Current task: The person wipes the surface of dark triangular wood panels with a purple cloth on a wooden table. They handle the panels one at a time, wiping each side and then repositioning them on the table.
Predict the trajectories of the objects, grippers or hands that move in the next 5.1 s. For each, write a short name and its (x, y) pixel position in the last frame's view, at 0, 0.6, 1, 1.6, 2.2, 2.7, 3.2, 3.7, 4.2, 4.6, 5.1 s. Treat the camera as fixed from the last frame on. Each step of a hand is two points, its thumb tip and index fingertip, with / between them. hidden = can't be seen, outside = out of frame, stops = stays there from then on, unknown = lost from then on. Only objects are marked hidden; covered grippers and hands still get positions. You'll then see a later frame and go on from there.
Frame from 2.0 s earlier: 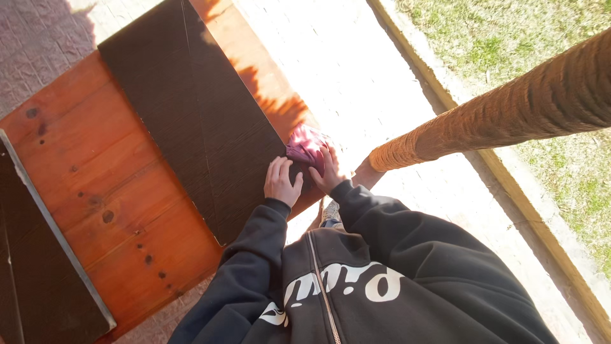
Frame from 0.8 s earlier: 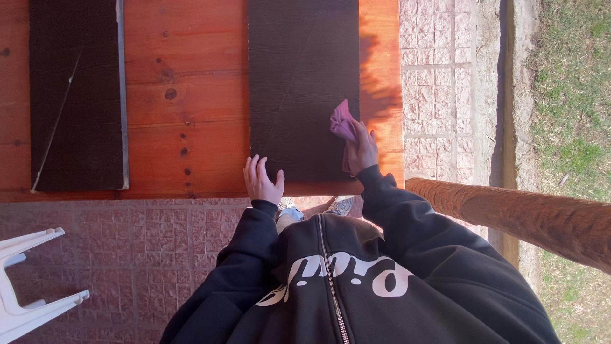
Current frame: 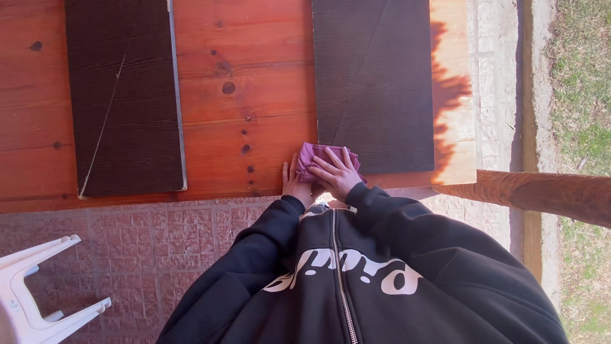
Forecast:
purple cloth: (326, 163) (328, 147) (352, 126) (344, 136) (333, 128) (339, 104) (343, 118) (329, 104) (345, 95) (332, 109) (337, 89)
left hand: (327, 190)/(315, 171) (328, 180)/(315, 160) (329, 169)/(313, 147) (329, 169)/(314, 148) (328, 168)/(314, 145) (330, 158)/(317, 133) (328, 160)/(317, 136) (329, 158)/(317, 137) (326, 145)/(316, 125) stops
right hand: (318, 180)/(310, 167) (319, 165)/(314, 147) (343, 145)/(338, 129) (336, 154)/(327, 140) (325, 146)/(318, 130) (326, 123)/(323, 105) (332, 134)/(329, 117) (318, 122)/(315, 104) (332, 114)/(331, 96) (321, 127)/(317, 110) (325, 111)/(321, 92)

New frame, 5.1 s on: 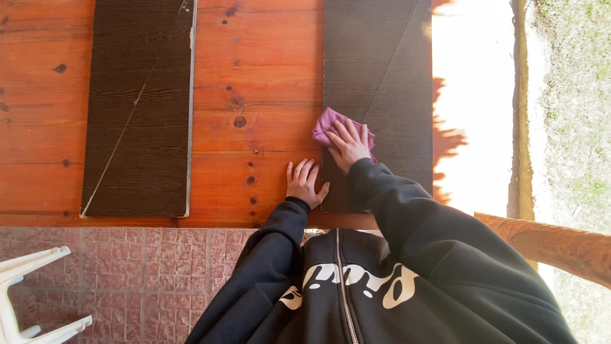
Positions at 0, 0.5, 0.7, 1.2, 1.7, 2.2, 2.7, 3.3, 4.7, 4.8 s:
purple cloth: (341, 131) (339, 144) (349, 130) (342, 144) (337, 137) (346, 131) (339, 146) (335, 121) (343, 125) (348, 116)
left hand: (327, 184)/(319, 165) (327, 184)/(318, 163) (326, 184)/(318, 166) (327, 185)/(318, 166) (327, 183)/(318, 165) (326, 183)/(318, 165) (327, 184)/(319, 164) (327, 184)/(318, 166) (330, 179)/(320, 159) (329, 169)/(319, 150)
right hand: (329, 150)/(326, 132) (329, 163)/(323, 147) (336, 149)/(334, 132) (333, 161)/(330, 144) (329, 153)/(324, 136) (336, 151)/(331, 136) (329, 164)/(323, 149) (322, 140)/(321, 121) (330, 141)/(330, 125) (334, 132)/(335, 116)

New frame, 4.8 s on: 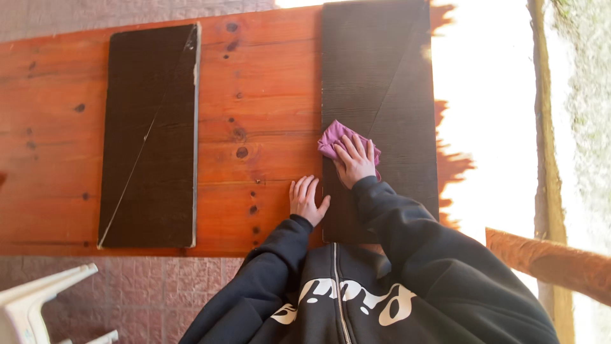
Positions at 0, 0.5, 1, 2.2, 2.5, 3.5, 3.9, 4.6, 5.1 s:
purple cloth: (347, 144) (350, 138) (338, 137) (350, 135) (339, 125) (334, 136) (343, 135) (335, 145) (344, 130)
left hand: (329, 198)/(318, 179) (328, 177)/(318, 163) stops
right hand: (333, 160)/(333, 144) (336, 156)/(335, 139) (325, 152)/(325, 135) (336, 152)/(333, 137) (328, 142)/(325, 127) (325, 153)/(322, 137) (331, 154)/(326, 137) (325, 164)/(319, 148) (335, 147)/(333, 130)

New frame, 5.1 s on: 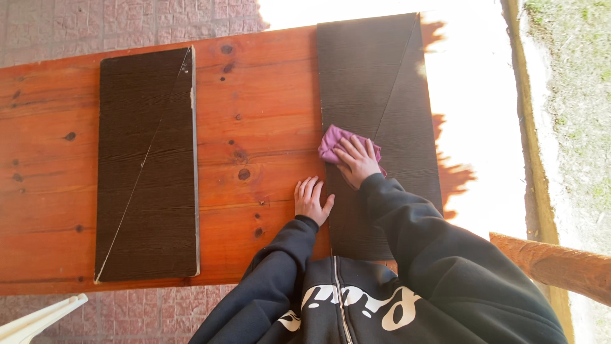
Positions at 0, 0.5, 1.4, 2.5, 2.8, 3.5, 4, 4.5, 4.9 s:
purple cloth: (347, 147) (362, 131) (350, 121) (336, 127) (342, 135) (337, 127) (351, 116) (336, 131) (345, 112)
left hand: (334, 196)/(323, 182) (335, 168)/(322, 149) (333, 162)/(322, 143) stops
right hand: (339, 165)/(336, 148) (351, 147)/(349, 130) (340, 140)/(337, 124) (327, 144)/(324, 129) (331, 151)/(328, 137) (328, 144)/(325, 129) (339, 134)/(338, 118) (326, 149)/(322, 133) (332, 130)/(331, 113)

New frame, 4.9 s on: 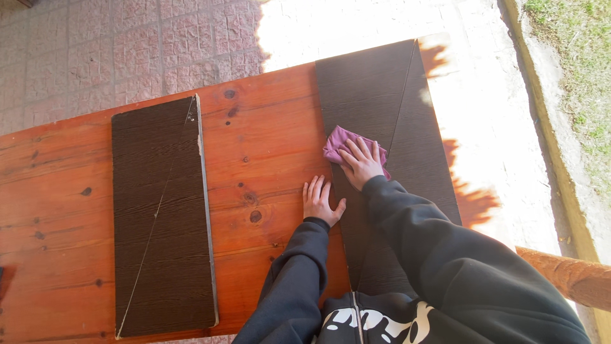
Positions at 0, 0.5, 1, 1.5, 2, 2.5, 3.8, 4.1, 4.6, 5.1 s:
purple cloth: (352, 149) (341, 169) (357, 143) (360, 160) (356, 136) (358, 152) (345, 136) (337, 153) (350, 135) (367, 132)
left hand: (343, 200)/(330, 181) (343, 201)/(331, 182) (344, 199)/(330, 182) (343, 201)/(330, 182) (344, 199)/(330, 182) (343, 200)/(331, 182) (343, 200)/(330, 181) (343, 200)/(330, 181) (342, 198)/(328, 177) (342, 180)/(331, 159)
right hand: (341, 168)/(338, 151) (335, 186)/(327, 172) (347, 161)/(344, 145) (351, 179)/(345, 164) (345, 152)/(343, 136) (347, 170)/(343, 156) (335, 152)/(333, 137) (330, 169)/(324, 154) (340, 151)/(337, 135) (356, 150)/(355, 134)

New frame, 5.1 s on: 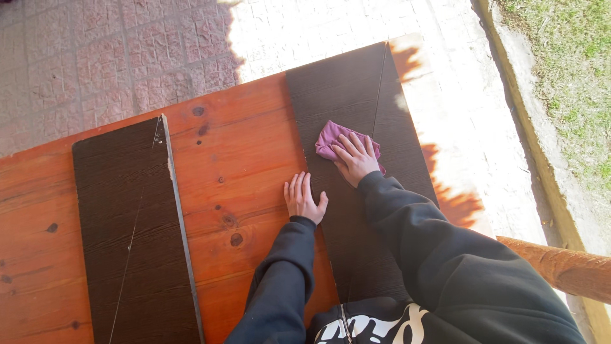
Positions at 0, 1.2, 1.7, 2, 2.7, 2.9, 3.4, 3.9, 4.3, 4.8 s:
purple cloth: (345, 143) (356, 130) (349, 136) (347, 130) (337, 133) (340, 138) (326, 126) (333, 126) (313, 148) (328, 127)
right hand: (335, 162)/(332, 146) (342, 148)/(343, 130) (338, 154)/(335, 137) (336, 148)/(333, 131) (328, 151)/(325, 135) (330, 158)/(326, 141) (316, 145)/(314, 128) (321, 145)/(320, 128) (304, 166)/(301, 149) (317, 144)/(316, 128)

